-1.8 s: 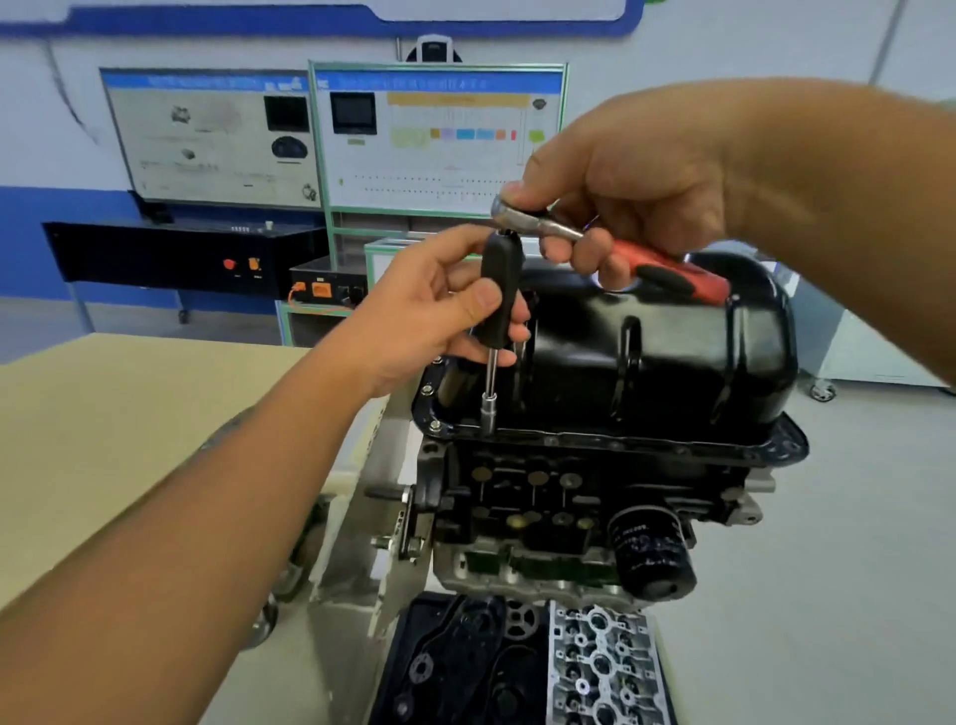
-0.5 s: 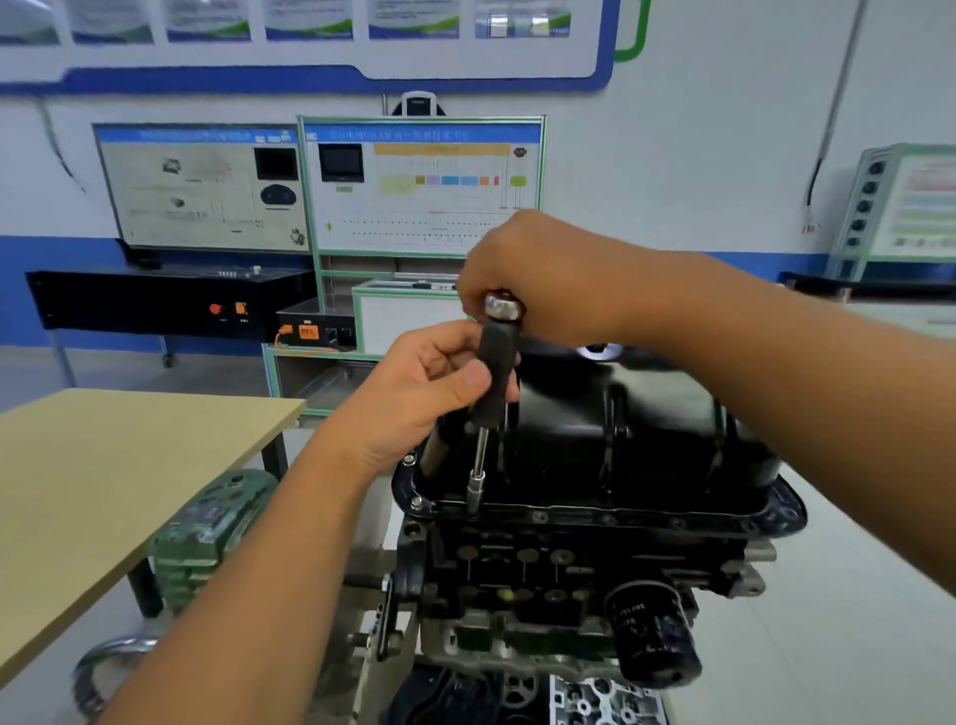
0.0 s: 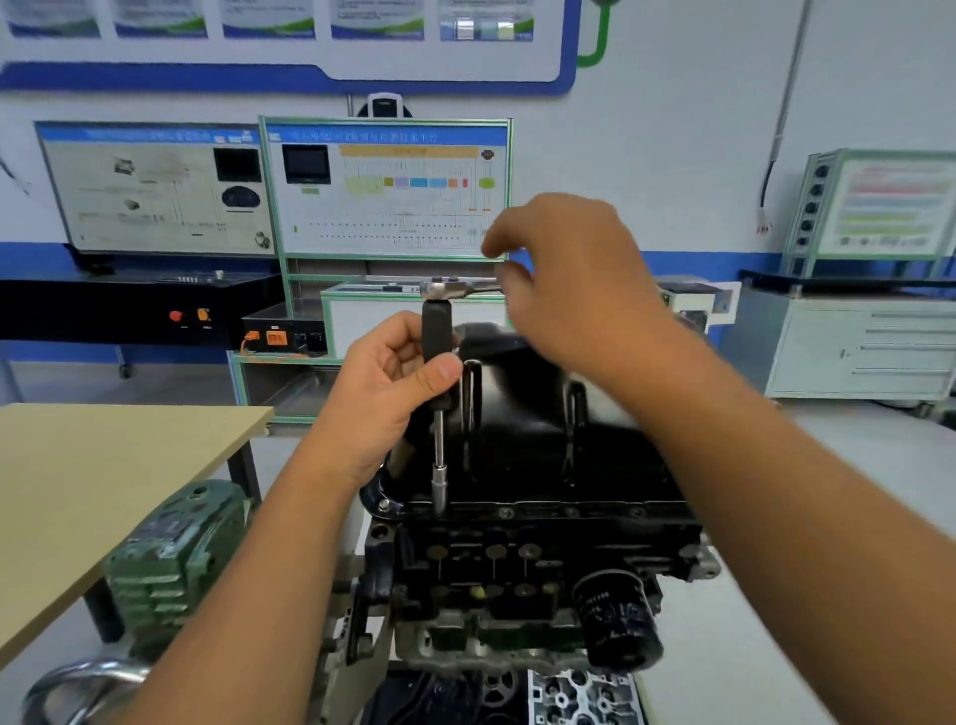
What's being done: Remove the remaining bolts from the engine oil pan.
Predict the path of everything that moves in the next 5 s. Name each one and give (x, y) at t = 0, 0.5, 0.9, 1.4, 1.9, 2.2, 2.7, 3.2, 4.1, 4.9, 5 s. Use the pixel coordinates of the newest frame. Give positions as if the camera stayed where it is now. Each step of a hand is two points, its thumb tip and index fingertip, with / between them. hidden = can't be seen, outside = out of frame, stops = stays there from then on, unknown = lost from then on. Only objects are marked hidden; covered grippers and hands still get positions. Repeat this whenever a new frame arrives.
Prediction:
red-handled ratchet wrench with socket extension: (438, 326) (430, 339) (432, 336) (447, 341) (438, 343) (431, 340) (425, 351) (428, 347) (431, 342) (419, 342) (424, 351)
left hand: (465, 365)/(453, 338) (463, 371)/(453, 341) (452, 382)/(436, 346) (459, 411)/(456, 374) (454, 444)/(458, 412) (451, 441)/(444, 437) (454, 447)/(437, 458) (457, 443)/(450, 440) (453, 434)/(450, 434) (442, 440)/(427, 458) (442, 446)/(432, 458)
right hand: (510, 268)/(487, 266) (449, 282)/(416, 286) (437, 278)/(415, 280) (444, 274)/(425, 293) (435, 276)/(398, 308) (439, 263)/(400, 294) (415, 261)/(411, 336) (431, 237)/(376, 285) (436, 290)/(408, 284) (393, 292)/(381, 279) (388, 306)/(376, 287)

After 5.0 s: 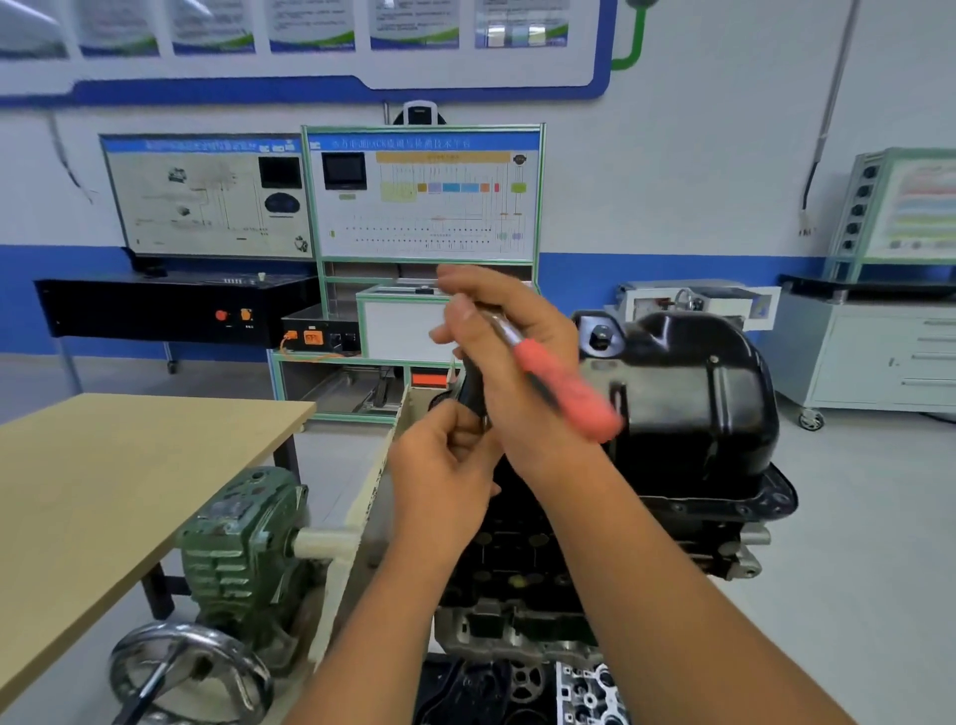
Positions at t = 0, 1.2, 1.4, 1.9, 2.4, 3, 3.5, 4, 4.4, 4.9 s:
red-handled ratchet wrench with socket extension: (481, 347) (490, 324) (480, 328) (476, 330) (495, 336) (489, 330) (491, 331) (480, 326) (489, 330) (487, 339)
left hand: (491, 437)/(482, 447) (501, 355)/(494, 322) (502, 357)/(498, 314) (504, 371)/(494, 336) (508, 387)/(504, 346) (506, 392)/(503, 365) (499, 395)/(501, 367) (494, 393)/(495, 368) (503, 402)/(492, 375) (511, 423)/(484, 392)
right hand: (455, 304)/(445, 287) (523, 326)/(539, 300) (515, 312)/(503, 292) (510, 338)/(528, 319) (529, 316)/(518, 308) (510, 344)/(546, 318) (519, 311)/(520, 292) (505, 339)/(539, 328) (520, 346)/(542, 331) (512, 323)/(506, 307)

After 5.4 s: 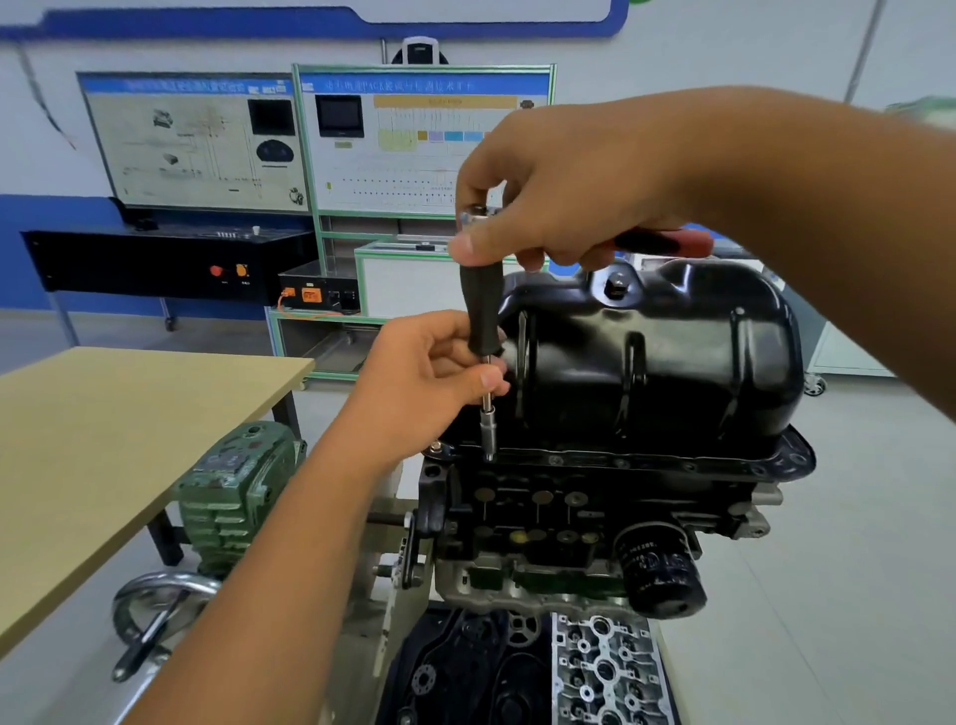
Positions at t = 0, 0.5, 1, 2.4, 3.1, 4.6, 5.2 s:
red-handled ratchet wrench with socket extension: (481, 278) (494, 277) (487, 272) (507, 296) (522, 253) (435, 307) (418, 274)
left hand: (489, 377)/(493, 344) (514, 384)/(495, 362) (491, 379)/(509, 365) (515, 445)/(482, 439) (496, 433)/(481, 462) (441, 414)/(439, 434) (442, 314)/(434, 344)
right hand: (451, 242)/(483, 240) (454, 230)/(497, 245) (443, 226)/(484, 240) (444, 285)/(490, 284) (490, 291)/(495, 246) (395, 274)/(423, 271) (395, 247)/(464, 252)

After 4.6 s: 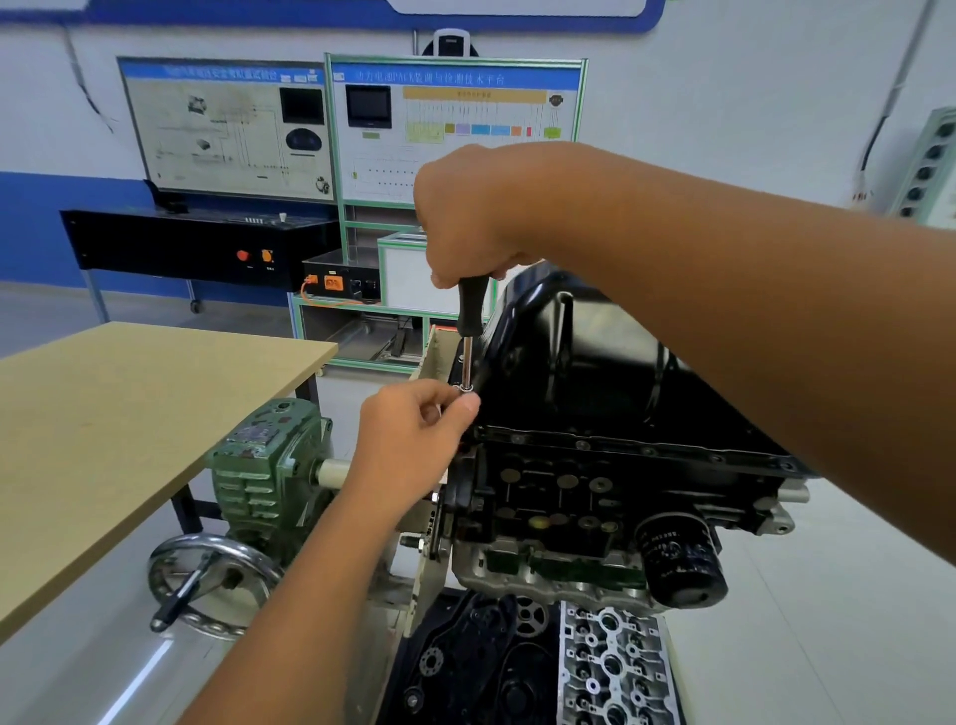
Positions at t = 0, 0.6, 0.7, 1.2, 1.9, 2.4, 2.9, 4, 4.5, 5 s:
red-handled ratchet wrench with socket extension: (474, 288) (460, 254) (468, 252) (495, 256) (469, 260) (482, 265) (484, 255) (480, 251) (460, 261) (494, 263)
left hand: (472, 395)/(469, 414) (482, 294)/(470, 325) (484, 290)/(474, 323) (504, 314)/(515, 318) (493, 308)/(470, 320) (496, 310)/(489, 309) (497, 310)/(481, 312) (486, 310)/(478, 310) (493, 309)/(466, 315) (490, 316)/(490, 324)
right hand: (437, 254)/(465, 252) (441, 226)/(506, 235) (461, 231)/(543, 249) (512, 232)/(547, 238) (496, 251)/(512, 244) (515, 245)/(486, 240) (520, 245)/(532, 242) (492, 245)/(528, 241) (478, 246)/(454, 188) (534, 244)/(490, 226)

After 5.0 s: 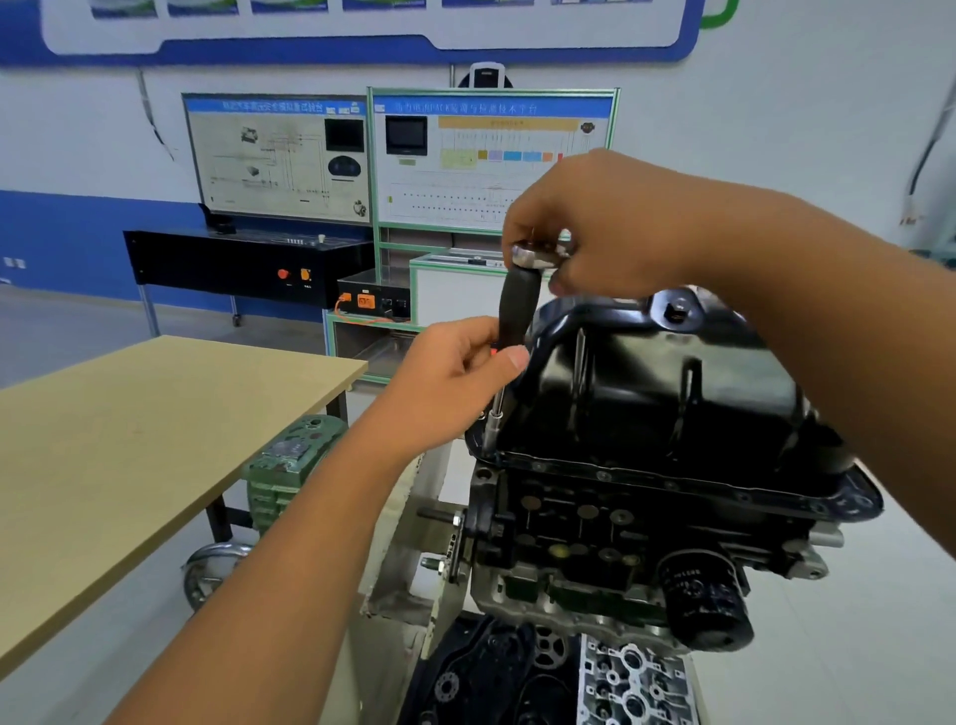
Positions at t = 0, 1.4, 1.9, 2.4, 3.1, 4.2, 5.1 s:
red-handled ratchet wrench with socket extension: (520, 297) (503, 293) (496, 290) (508, 289) (511, 291) (503, 326) (511, 308)
left hand: (515, 347)/(514, 354) (506, 384)/(487, 412) (508, 380)/(502, 389) (517, 329)/(508, 345) (534, 316)/(495, 314) (515, 363)/(517, 367) (516, 356)/(518, 360)
right hand: (558, 281)/(516, 263) (538, 290)/(550, 284) (498, 241)/(488, 263) (510, 239)/(496, 260) (472, 289)/(512, 282) (467, 308)/(481, 301) (487, 343)/(473, 300)

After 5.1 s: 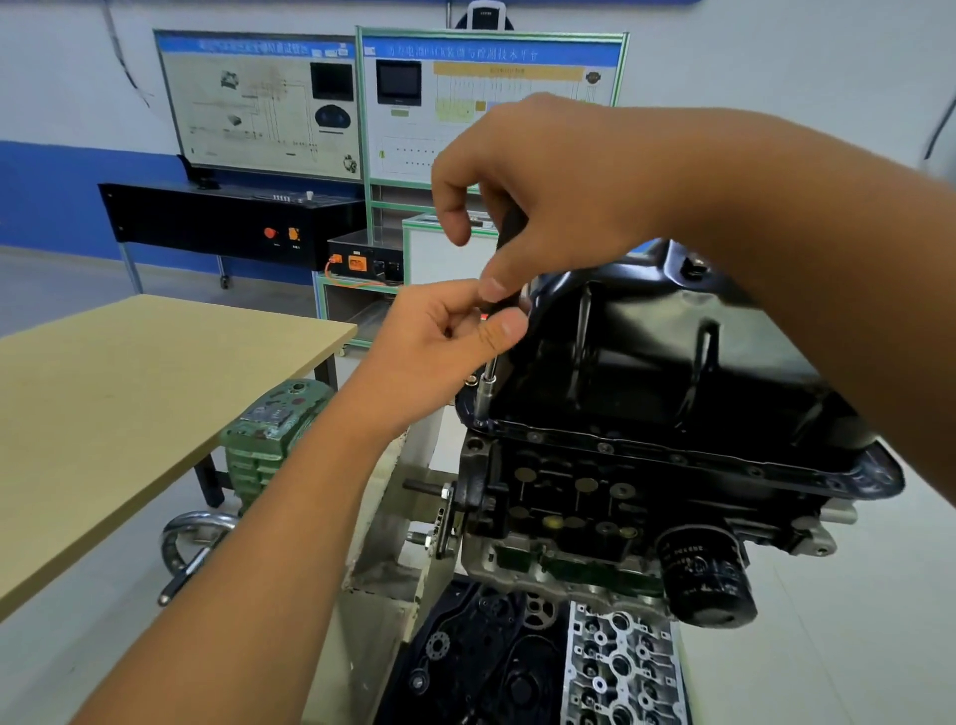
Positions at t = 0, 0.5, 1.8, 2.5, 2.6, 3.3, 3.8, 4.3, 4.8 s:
red-handled ratchet wrench with socket extension: (509, 257) (500, 243) (511, 250) (520, 240) (528, 245) (539, 242) (573, 212) (444, 209) outside
small silver oil pan bolt: hidden hidden hidden hidden hidden (483, 410) (470, 383) (339, 350) hidden
left hand: (513, 314)/(515, 319) (498, 307)/(512, 303) (531, 304)/(492, 293) (501, 413)/(466, 430) (502, 413)/(465, 429) (490, 417)/(481, 415) (469, 379)/(472, 396) (357, 373)/(382, 365) outside
right hand: (480, 297)/(465, 246) (484, 279)/(474, 254) (459, 249)/(487, 238) (523, 276)/(499, 250) (483, 271)/(506, 247) (517, 292)/(508, 244) (536, 238)/(553, 205) (402, 206)/(429, 189) outside

